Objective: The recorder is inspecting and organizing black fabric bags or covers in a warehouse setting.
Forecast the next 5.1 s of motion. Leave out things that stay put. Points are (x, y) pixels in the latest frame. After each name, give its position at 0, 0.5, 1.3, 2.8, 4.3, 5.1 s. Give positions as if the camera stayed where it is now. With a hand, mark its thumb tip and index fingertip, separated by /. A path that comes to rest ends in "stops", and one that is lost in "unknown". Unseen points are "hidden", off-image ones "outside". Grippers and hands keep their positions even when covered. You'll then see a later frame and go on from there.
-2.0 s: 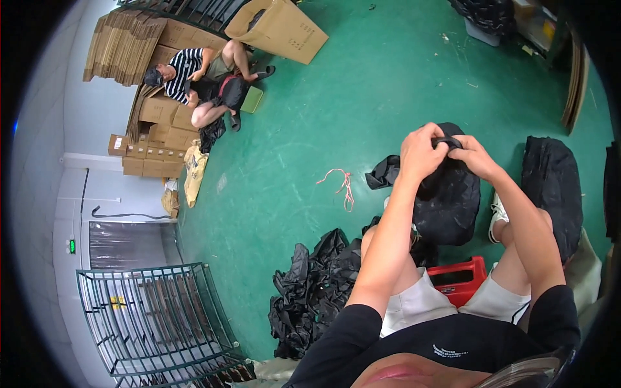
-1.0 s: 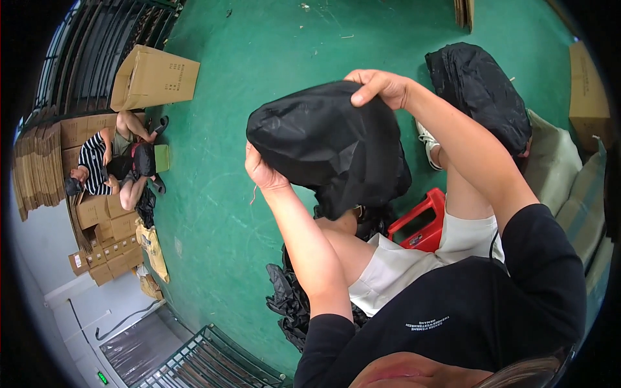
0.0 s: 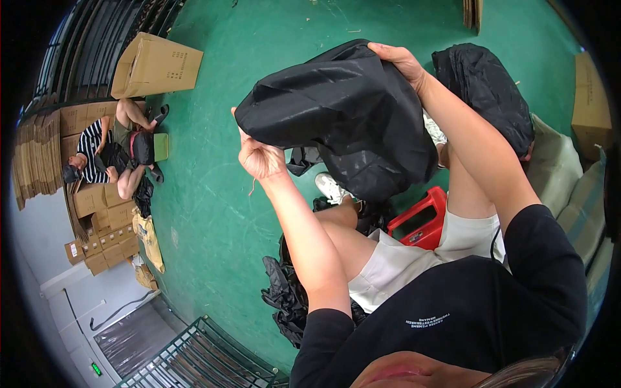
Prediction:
black fabric cover: (340, 112) (340, 87) (343, 98) (293, 93) (432, 161) (443, 164)
left hand: (259, 143)/(237, 108) (276, 116)/(246, 105) (348, 112)/(355, 112) (231, 115)/(247, 101) (409, 177)/(406, 180) (427, 176)/(424, 180)
right hand: (372, 43)/(357, 53) (367, 44)/(347, 50) (346, 43)/(327, 56) (332, 35)/(322, 43) (462, 157)/(462, 162) (468, 167)/(468, 171)

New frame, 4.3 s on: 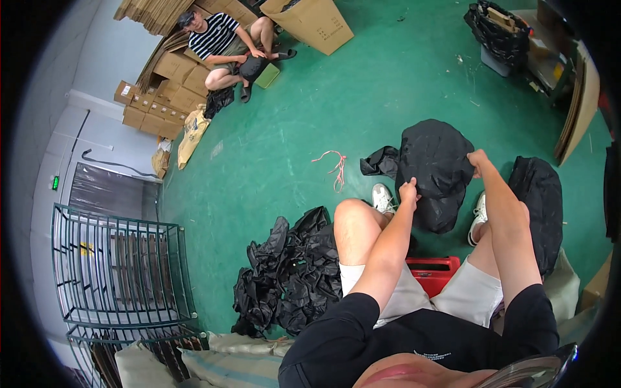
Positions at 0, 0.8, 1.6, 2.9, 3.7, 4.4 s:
black fabric cover: (437, 160) (447, 163) (288, 70) (322, 135) (323, 137) (328, 135)
left hand: (413, 176)/(411, 179) (431, 175)/(428, 179) (238, 79)/(245, 84) (307, 172)/(310, 179) (310, 173)/(300, 176) (319, 119)/(293, 110)
right hand: (466, 157)/(466, 162) (472, 166)/(472, 170) (316, 38)/(314, 43) (360, 161)/(359, 168) (350, 169)/(353, 180) (350, 176)/(359, 186)

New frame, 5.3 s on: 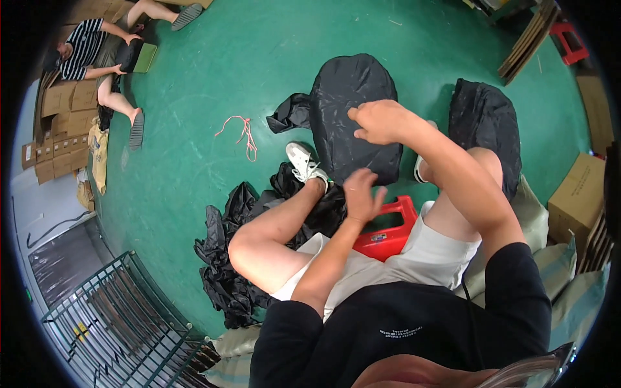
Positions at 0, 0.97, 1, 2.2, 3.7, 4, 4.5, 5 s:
black fabric cover: (290, 113) (290, 113) (290, 113) (258, 127) (372, 65) (384, 79) (371, 80) (383, 112)
left hand: (377, 187)/(368, 171) (272, 126)/(270, 126) (271, 125)/(269, 125) (264, 106)/(255, 110) (340, 52)/(373, 64) (362, 66)/(367, 81) (363, 63)/(377, 64) (367, 73)/(377, 72)
right hand: (360, 134)/(361, 119) (388, 161)/(388, 145) (386, 161)/(387, 146) (376, 152)/(376, 137) (364, 93)/(369, 89) (357, 117)/(366, 112) (397, 68)/(389, 42) (388, 84)/(382, 62)

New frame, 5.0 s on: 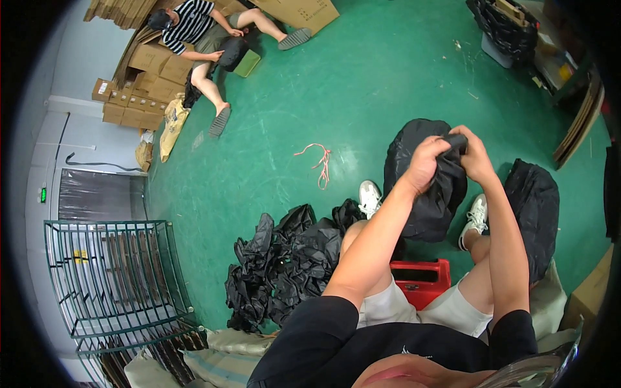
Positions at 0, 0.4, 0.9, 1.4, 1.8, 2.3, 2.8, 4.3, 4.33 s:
black fabric cover: (446, 175) (438, 156) (447, 168) (457, 168) (456, 155) (457, 151) (459, 164) (431, 157) (427, 155)
left hand: (442, 140)/(449, 141) (420, 127)/(429, 129) (422, 135)/(418, 112) (440, 137)/(441, 135) (450, 136)/(439, 153) (429, 116)/(444, 127) (440, 130)/(427, 125) (388, 103)/(412, 110) (388, 103)/(412, 110)
right hand: (456, 152)/(455, 133) (452, 140)/(465, 121) (447, 151)/(444, 147) (458, 144)/(453, 145) (471, 143)/(474, 126) (483, 125)/(484, 118) (476, 123)/(470, 127) (467, 162)/(466, 144) (468, 160)/(468, 144)

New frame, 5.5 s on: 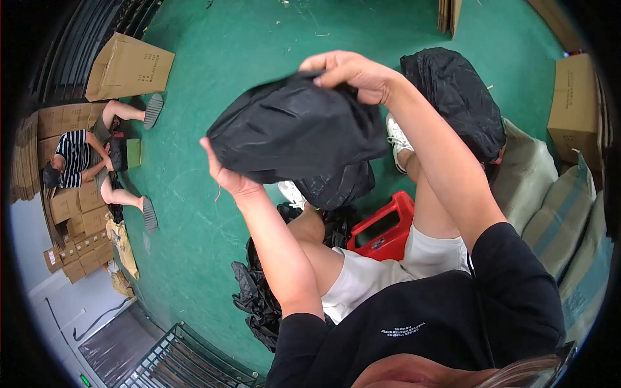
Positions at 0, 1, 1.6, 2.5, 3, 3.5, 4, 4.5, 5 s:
black fabric cover: (296, 128) (313, 95) (292, 102) (299, 105) (295, 101) (282, 94) (305, 87) (259, 82) (319, 128)
left hand: (207, 138)/(231, 120) (227, 127)/(239, 109) (212, 135)/(214, 107) (241, 123)/(247, 110) (222, 127)/(235, 118) (224, 118)/(234, 110) (249, 90)/(256, 89) (219, 118)/(229, 104) (301, 161)/(305, 166)
right hand: (321, 86)/(300, 82) (347, 40)/(322, 47) (331, 36)/(304, 46) (314, 61)/(303, 64) (325, 37)/(312, 45) (301, 57)/(294, 58) (299, 64)/(299, 68) (286, 56)/(282, 61) (353, 138)/(362, 140)

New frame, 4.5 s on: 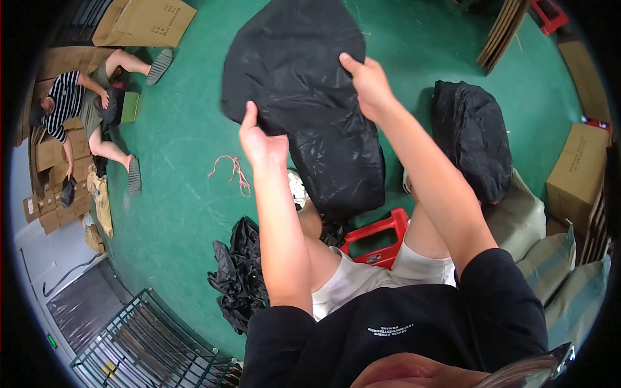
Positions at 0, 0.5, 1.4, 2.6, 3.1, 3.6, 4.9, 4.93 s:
black fabric cover: (294, 68) (336, 139) (347, 158) (364, 205) stops
black fabric cover: hidden hidden hidden hidden (326, 221) (317, 219) (323, 162) (327, 160)
left hand: (246, 103)/(259, 88) (312, 159)/(314, 163) (328, 189)/(333, 196) (361, 193)/(339, 181) (340, 214)/(326, 209) (323, 221)/(320, 216) (290, 175)/(275, 175) (292, 168)/(280, 169)
right hand: (342, 55)/(333, 57) (371, 148)/(378, 151) (369, 183)/(373, 183) (379, 178)/(378, 160) (372, 190)/(369, 170) (383, 187)/(381, 167) (365, 133)/(361, 119) (368, 125)/(364, 112)

